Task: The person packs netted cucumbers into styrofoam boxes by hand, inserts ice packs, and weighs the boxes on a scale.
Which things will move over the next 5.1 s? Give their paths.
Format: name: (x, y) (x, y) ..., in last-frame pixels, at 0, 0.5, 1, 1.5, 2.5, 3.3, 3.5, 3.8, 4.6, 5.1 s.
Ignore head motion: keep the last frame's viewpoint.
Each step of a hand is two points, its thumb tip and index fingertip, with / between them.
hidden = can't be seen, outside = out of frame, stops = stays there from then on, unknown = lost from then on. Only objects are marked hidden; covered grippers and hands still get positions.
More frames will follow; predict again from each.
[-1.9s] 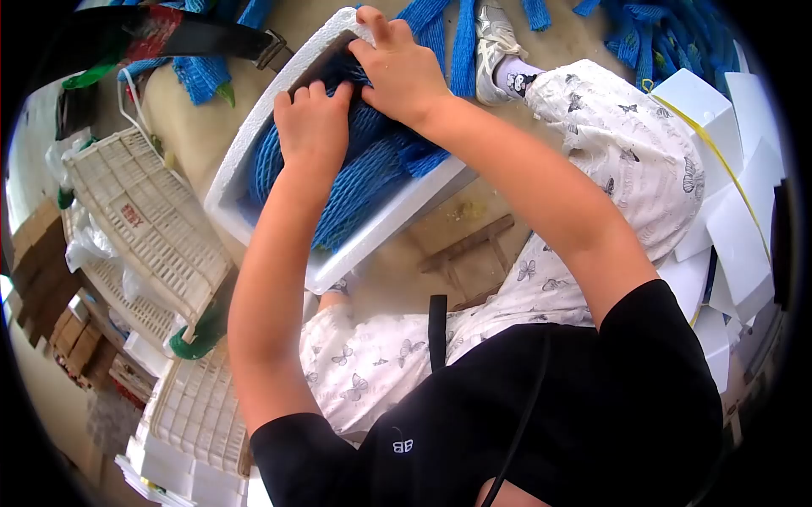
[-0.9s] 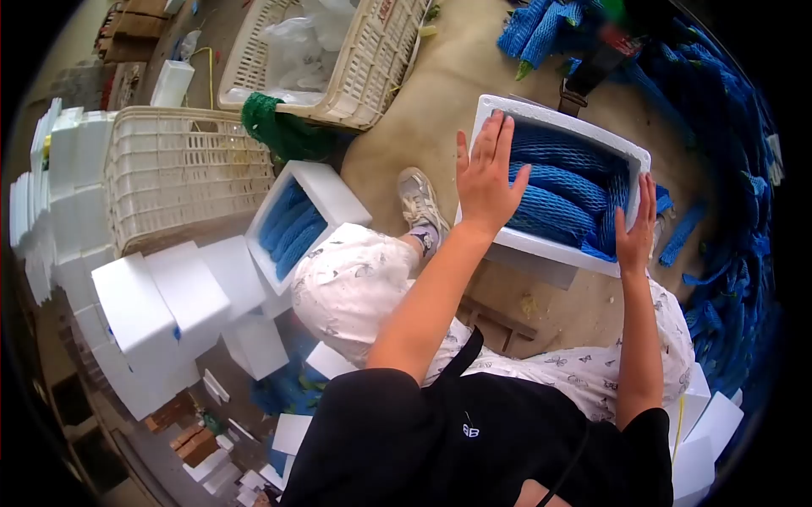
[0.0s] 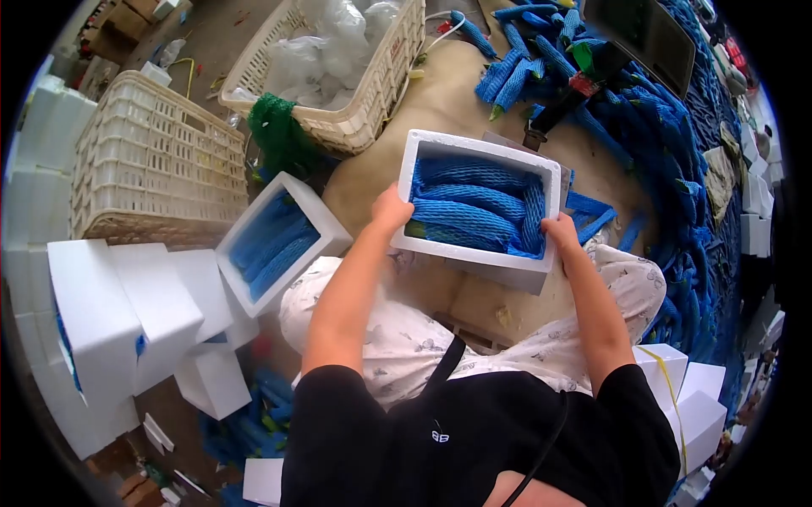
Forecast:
white styrofoam box full of netted cucumbers: (478, 203) (246, 213) stops
white styrofoam box: (321, 389) (321, 389) (321, 389) (336, 399) hidden (539, 213) (535, 211) (535, 209) (558, 203) (558, 203)
bunch of empty blue foam net sleeves: (589, 213) (589, 213) (589, 213) (589, 213) (589, 213) (590, 224) (589, 185) (551, 182) (539, 188) (631, 205)
left hand: (405, 202)/(401, 184) (190, 266)/(180, 254) (287, 347)/(255, 330) (343, 404)/(331, 403) unknown
right hand: (542, 225)/(544, 221) (305, 185)/(323, 180) (349, 191)/(348, 185) (500, 262)/(494, 252) unknown

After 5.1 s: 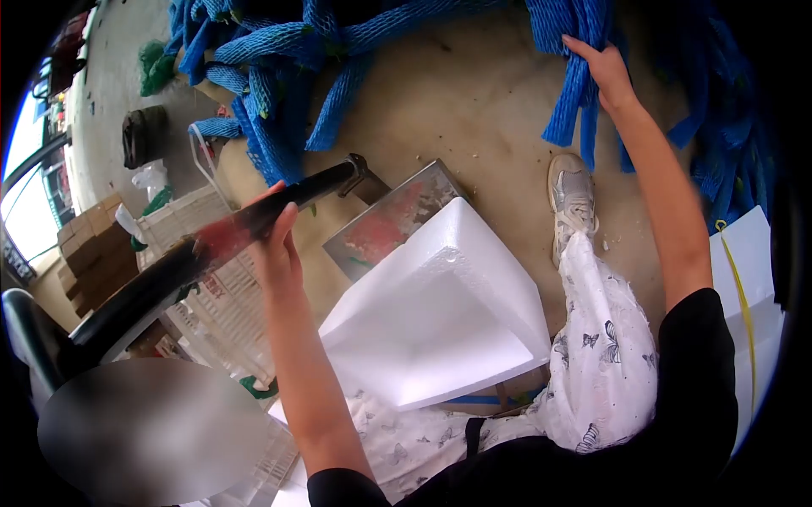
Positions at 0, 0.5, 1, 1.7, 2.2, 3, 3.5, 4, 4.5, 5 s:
white styrofoam box: (434, 308) (434, 308) (434, 308) (412, 339) (410, 343) (382, 361) stops
bunch of empty blue foam net sleeves: (581, 57) (290, 386) (303, 318) stops
cucumber in blue foam net: (419, 18) (419, 18) (418, 19) (432, 312) (392, 318) (349, 428) (408, 474) hidden hidden hidden
small wooden stool: (510, 373) (510, 373) (510, 373) (510, 373) (510, 373) (510, 373) (507, 378) (504, 384) (476, 392) (444, 418)
left hand: (288, 211)/(269, 193) (290, 414)/(288, 400) (329, 375)/(287, 347) (338, 350)/(290, 335) (342, 351)/(300, 342) (333, 360)/(295, 364) (402, 472)/(401, 474) (466, 422)/(471, 411) (440, 444)/(447, 433) (378, 452)/(379, 440)
right hand: (562, 41)/(565, 33) (424, 437)/(358, 406) (475, 15)/outside (529, 340)/(516, 281) (432, 316)/(413, 295) (433, 468)/(394, 449) (423, 446)/(391, 441) (506, 409)/(523, 399) (488, 430)/(493, 419) (470, 428)/(467, 416)

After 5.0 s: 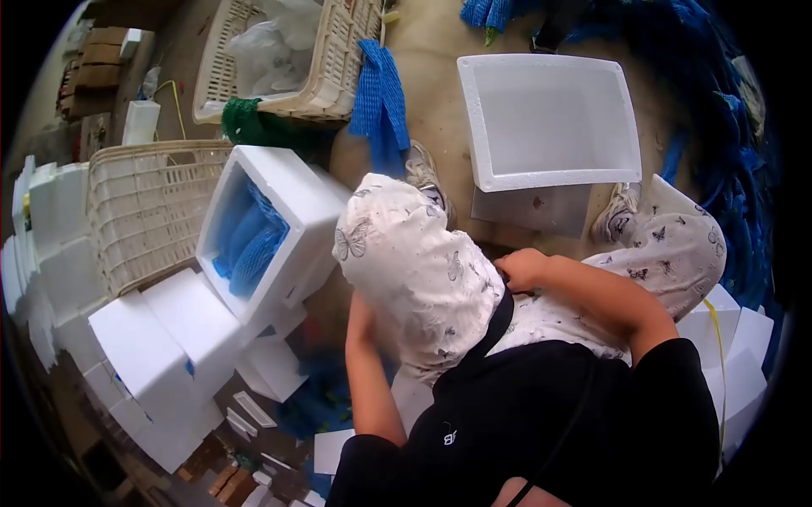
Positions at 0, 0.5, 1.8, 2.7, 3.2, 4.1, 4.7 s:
white styrofoam box: (549, 123) (543, 123) (534, 129) stops
small wooden stool: (497, 253) hidden hidden hidden hidden (518, 240) (518, 240)
ice pack in clear plastic bag: hidden (261, 43) (513, 117) (509, 115) (513, 108) (535, 145) (528, 152)
cucumber in blue foam net: hidden hidden hidden (593, 26) (587, 8) (573, 100) (569, 97)
cucumber in blue foam net: hidden hidden hidden outside outside (511, 95) (549, 87)
left hand: (375, 272)/(381, 259) (300, 34)/(280, 34) (510, 151)/(512, 141) (520, 140)/(530, 112) (526, 135)/(536, 108) (520, 142)/(519, 128) (509, 107)/(521, 78)
right hand: (505, 289)/(499, 279) (534, 169)/(535, 138) (556, 141)/(562, 123) (564, 34)/(566, 26) (568, 31)/(571, 20) (554, 136)/(547, 117) (570, 135)/(555, 122)

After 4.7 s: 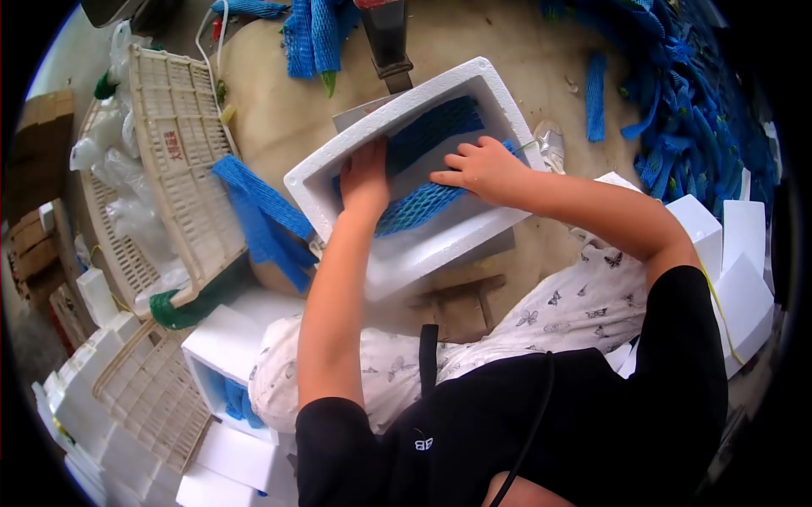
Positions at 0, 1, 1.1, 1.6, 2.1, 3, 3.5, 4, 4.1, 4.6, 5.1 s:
ice pack in clear plastic bag: (425, 234) hidden hidden (433, 206) (434, 230) (427, 226) stops
cucumber in blue foam net: (438, 194) (414, 193) (417, 193) (427, 183) (438, 173) stops
cucumber in blue foam net: (326, 38) (328, 24) (329, 27) (374, 179) (406, 203) (333, 188) (338, 425) hidden hidden hidden hidden
cucumber in blue foam net: hidden hidden hidden (334, 27) (334, 27) (334, 27) (334, 27) (334, 27) (334, 27) (328, 30) (239, 83)
cucumber in blue foam net: hidden hidden hidden hidden (309, 12) (309, 12) (309, 12) (309, 12) (309, 12) (298, 17) (226, 53)
left hand: (385, 175)/(382, 135) (458, 189)/(435, 176) (458, 188)/(436, 176) (441, 221)/(435, 196) (429, 233)/(420, 213) (408, 226)/(391, 191) (362, 443)/(341, 431) (253, 395)/(251, 383) (240, 316)/(232, 292) (256, 212)/(258, 198) (257, 208)/(257, 192)
right hand: (469, 181)/(445, 174) (314, 52)/(343, 24) (314, 50)/(338, 30) (437, 177)/(400, 131) (466, 211)/(461, 172) (429, 238)/(409, 177) (462, 251)/(432, 228) (320, 115)/(303, 100) (315, 80)/(298, 69) (344, 27)/(321, 20) (265, 81)/(249, 65)

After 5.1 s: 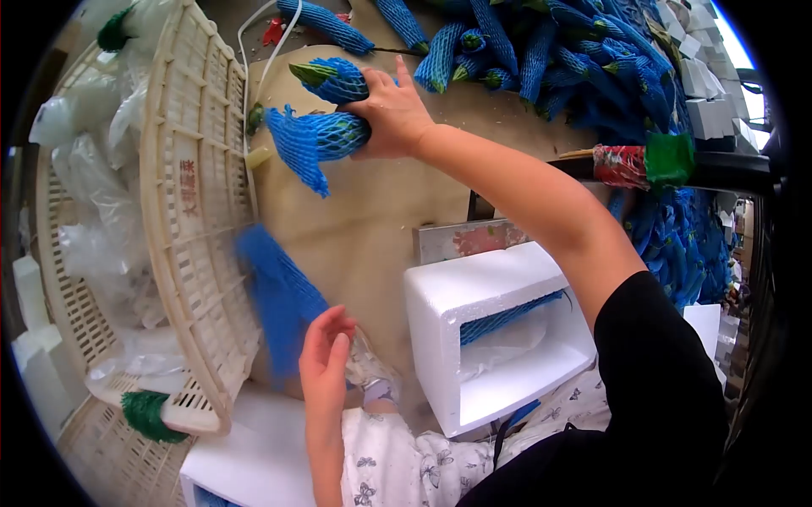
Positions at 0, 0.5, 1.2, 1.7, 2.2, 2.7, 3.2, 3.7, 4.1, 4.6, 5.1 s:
cucumber in blue foam net: (332, 136) outside (530, 356) (554, 348) (532, 300) (543, 295) (543, 288) hidden hidden hidden hidden
cucumber in blue foam net: (337, 81) outside (500, 449) (492, 339) (481, 327) (494, 325) (540, 328) (543, 291) (512, 306) (481, 338) (547, 295)
cucumber in blue foam net: hidden hidden hidden hidden hidden hidden hidden hidden (574, 103) (579, 135) (664, 317)
left hand: (345, 337)/(339, 310) outside/(368, 479) (487, 476)/(455, 437) (490, 362)/(462, 320) (487, 351)/(454, 312) (493, 357)/(461, 316) (516, 361)/(523, 324) (510, 321)/(546, 278) (492, 333)/(509, 293) (463, 354)/(465, 319) (521, 321)/(550, 277)
right hand: (361, 147)/(345, 113) outside/(657, 494) (512, 350)/(502, 349) (526, 347)/(521, 365) (501, 307)/(485, 302) (490, 318)/(484, 310) (539, 326)/(543, 311) (576, 302)/(575, 298) (563, 141)/(572, 125) (566, 150)/(561, 152) (641, 328)/(639, 302)

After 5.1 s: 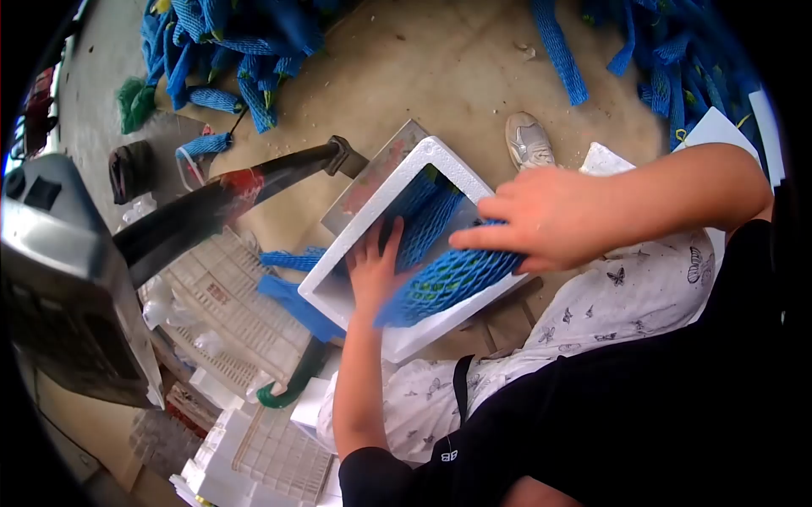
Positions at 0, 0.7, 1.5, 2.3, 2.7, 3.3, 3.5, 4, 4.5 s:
cucumber in blue foam net: (454, 279) (433, 245) (431, 246) (413, 271) (417, 268) hidden hidden hidden hidden
cucumber in blue foam net: hidden hidden (564, 143) (450, 297) (440, 279) (445, 272) (456, 267) stops
cucumber in blue foam net: (558, 51) (558, 51) (558, 51) (558, 51) (558, 51) (558, 51) (558, 51) (525, 50) (463, 45)
cucumber in blue foam net: hidden hidden outside outside outside outside outside outside (450, 21)
left hand: (407, 265)/(397, 221) (425, 277)/(413, 249) (425, 277)/(415, 242) (404, 283)/(407, 249) (402, 282)/(414, 251) (437, 295)/(434, 260) (449, 298)/(447, 260) (462, 287)/(462, 254) (463, 279)/(462, 249)
right hand: (518, 258)/(462, 235) (443, 58)/(440, 28) (614, 157)/(592, 161) (479, 299)/(466, 268) (491, 257)/(469, 244) (477, 261)/(471, 249) (473, 266)/(457, 255) (525, 66)/(528, 45) (490, 53)/(469, 33)

